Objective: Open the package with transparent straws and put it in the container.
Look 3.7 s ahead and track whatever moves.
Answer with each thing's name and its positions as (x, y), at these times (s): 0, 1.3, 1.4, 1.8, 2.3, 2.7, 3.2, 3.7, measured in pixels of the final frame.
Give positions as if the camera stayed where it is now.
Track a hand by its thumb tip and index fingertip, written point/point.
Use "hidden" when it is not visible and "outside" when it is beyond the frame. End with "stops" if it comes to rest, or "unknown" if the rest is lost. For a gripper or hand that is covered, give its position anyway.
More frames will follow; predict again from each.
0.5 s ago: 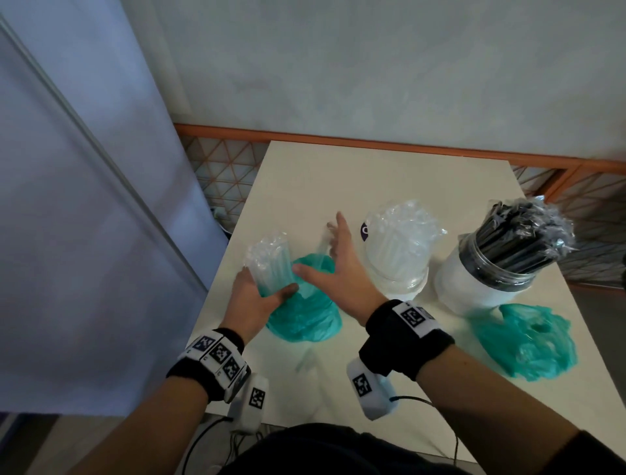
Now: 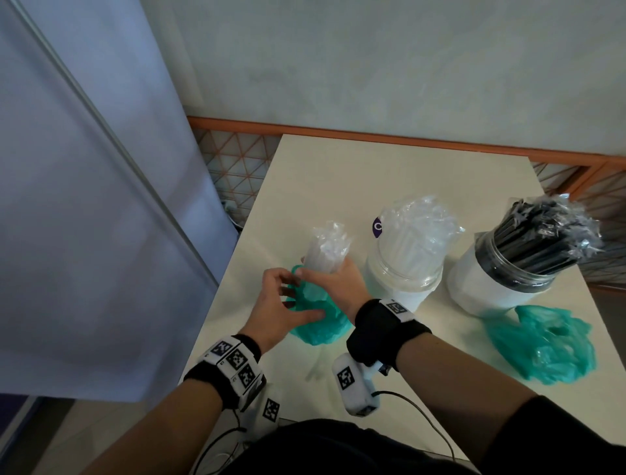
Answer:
bundle of transparent straws: (325, 257) (490, 183) (470, 200) (431, 219) (413, 235) (421, 233) stops
green plastic bag: (319, 317) (313, 263) (313, 263) (313, 263) (313, 263) (313, 263) (337, 280) (315, 305)
left hand: (322, 317)/(296, 280) (395, 271)/(385, 267) (396, 271)/(387, 268) (394, 268)/(389, 265) (398, 269)/(389, 262) (399, 267)/(389, 263) (344, 278)/(348, 262) (303, 335)/(299, 318)
right hand: (297, 272)/(310, 261) (463, 167)/(469, 159) (443, 188)/(443, 182) (405, 228)/(453, 183) (402, 244)/(412, 224) (417, 237)/(428, 203) (394, 271)/(395, 260) (352, 333)/(348, 307)

